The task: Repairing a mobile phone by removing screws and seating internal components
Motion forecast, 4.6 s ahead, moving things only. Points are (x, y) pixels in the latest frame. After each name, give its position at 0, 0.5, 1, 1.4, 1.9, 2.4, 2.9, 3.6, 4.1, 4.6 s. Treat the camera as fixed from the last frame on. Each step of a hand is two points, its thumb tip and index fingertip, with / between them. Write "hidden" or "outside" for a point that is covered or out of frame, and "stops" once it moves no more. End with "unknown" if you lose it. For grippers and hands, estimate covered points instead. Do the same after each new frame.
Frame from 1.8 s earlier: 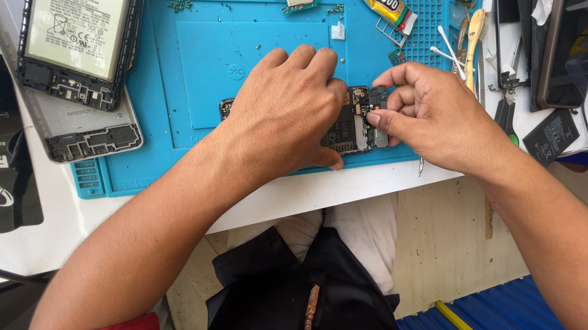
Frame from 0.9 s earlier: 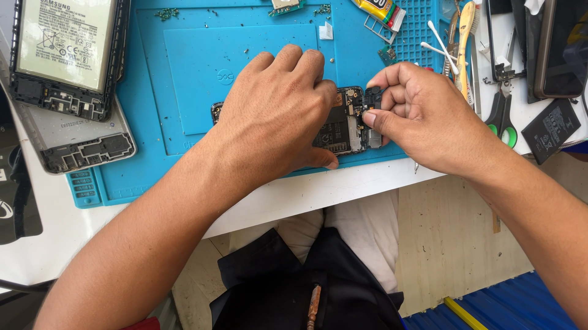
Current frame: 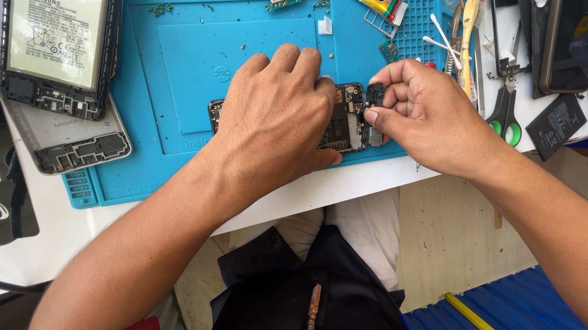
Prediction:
black phone speaker module: (375, 114) (375, 114) (377, 115) (378, 115) (377, 115) (379, 116) (389, 121) (458, 116) (406, 118) (399, 58)
left hand: (339, 158)/(310, 102) (339, 157)/(310, 106) (338, 156)/(305, 107) (339, 156)/(306, 106) (339, 157)/(306, 106) (338, 157)/(306, 104) (337, 156)/(307, 101) (337, 159)/(304, 99) (351, 157)/(329, 82) (360, 145)/(328, 113)
right hand: (370, 113)/(371, 89) (370, 113)/(373, 88) (371, 114)/(376, 89) (373, 113)/(378, 89) (372, 113)/(379, 86) (372, 113)/(380, 87) (383, 117)/(397, 95) (455, 112)/(490, 89) (405, 121)/(417, 80) (402, 70)/(414, 47)

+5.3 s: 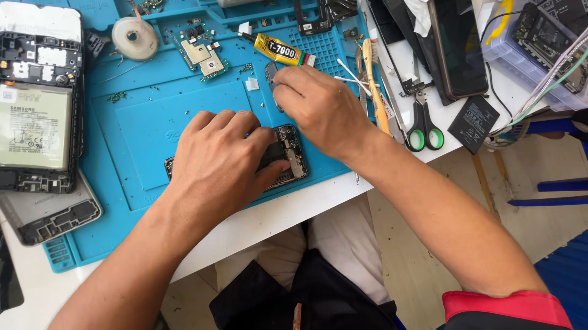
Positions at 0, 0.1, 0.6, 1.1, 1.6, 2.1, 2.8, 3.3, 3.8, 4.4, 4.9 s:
left hand: (287, 164)/(260, 145) (284, 168)/(261, 144) (286, 168)/(257, 148) (285, 166)/(256, 150) (286, 173)/(254, 152) (286, 182)/(267, 164) (288, 186)/(270, 161) (289, 188)/(271, 158) (279, 172)/(268, 161) (290, 190)/(265, 162) (287, 193)/(264, 164)
right hand: (283, 87)/(283, 96) (285, 96)/(281, 94) (311, 143)/(312, 150) (299, 151)/(304, 158) (306, 146)/(313, 155) (306, 150)/(315, 148) (331, 138)/(334, 144) (313, 137)/(309, 129) (290, 138)/(293, 141) (303, 132)/(309, 142) (301, 131)/(311, 142)

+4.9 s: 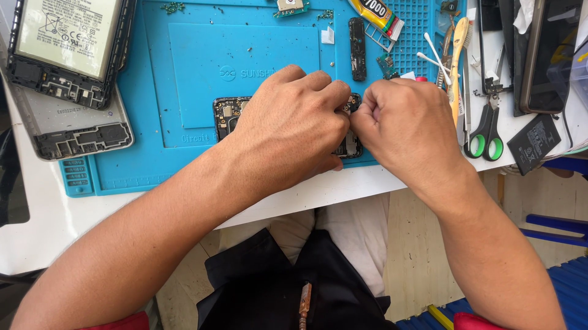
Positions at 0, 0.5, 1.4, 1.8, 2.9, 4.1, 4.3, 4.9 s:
right hand: (372, 106)/(379, 121) (370, 110)/(380, 108) (387, 106)/(385, 110) (379, 99)/(379, 105) (364, 118)/(353, 94) (386, 66)/(385, 73) (390, 54)/(390, 61) (391, 27)/(396, 27)

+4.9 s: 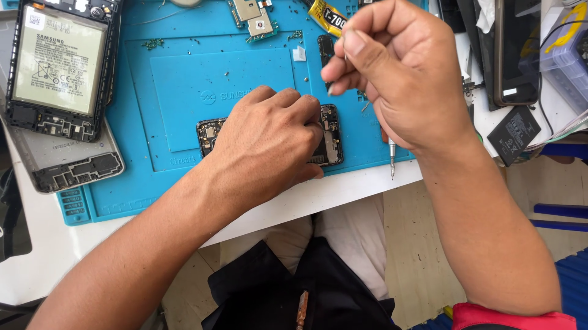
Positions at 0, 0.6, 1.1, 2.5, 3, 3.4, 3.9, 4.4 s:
left hand: (319, 178)/(298, 145) (319, 178)/(301, 143) (323, 178)/(310, 136) (318, 172)/(298, 140) (291, 118)/(293, 133) (318, 91)/(304, 102) (321, 96)/(327, 101) (325, 101)/(324, 96)
right hand: (344, 41)/(349, 40) (351, 258)/(358, 270) (386, 217)/(362, 202) (350, 210)/(353, 199) (465, 255)/(468, 252) (381, 216)/(379, 213) (361, 214)/(359, 210) (360, 210)/(357, 208)

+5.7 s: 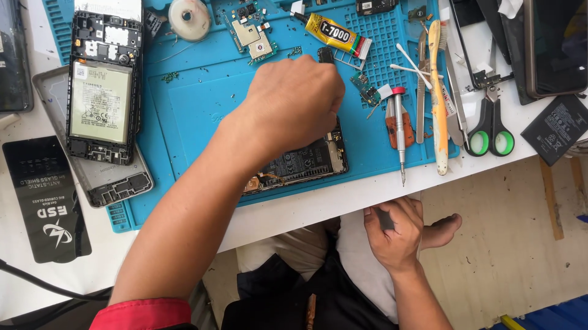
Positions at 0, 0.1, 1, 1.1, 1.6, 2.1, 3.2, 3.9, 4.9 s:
left hand: (311, 109)/(319, 118) (311, 109)/(311, 112) (319, 113)/(317, 124) (325, 118)/(317, 124) (322, 111)/(320, 123) (311, 112)/(320, 122) (317, 120)/(315, 118) (340, 104)/(298, 124) (311, 103)/(319, 131)
right hand: (371, 208)/(373, 209) (371, 208)/(374, 209) (378, 210)/(379, 211) (379, 211)/(379, 211) (381, 212)/(380, 210) (383, 212)/(382, 210) (390, 213)/(387, 210) (391, 218)/(389, 213) (387, 214)/(386, 208)

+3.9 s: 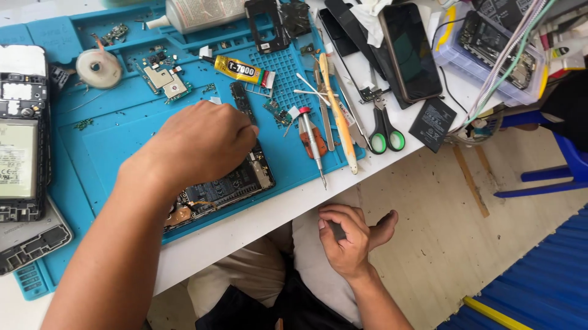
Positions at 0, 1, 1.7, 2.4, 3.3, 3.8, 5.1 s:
left hand: (250, 127)/(214, 149) (230, 130)/(238, 153) (250, 137)/(236, 141) (250, 139)/(238, 139) (237, 133)/(241, 140) (243, 125)/(238, 138) (207, 162)/(200, 186)
right hand: (322, 221)/(320, 217) (320, 219)/(318, 214) (313, 239)/(311, 235) (243, 227)/(236, 197) (215, 246)/(232, 194) (214, 248)/(231, 196) (304, 160)/(295, 152)

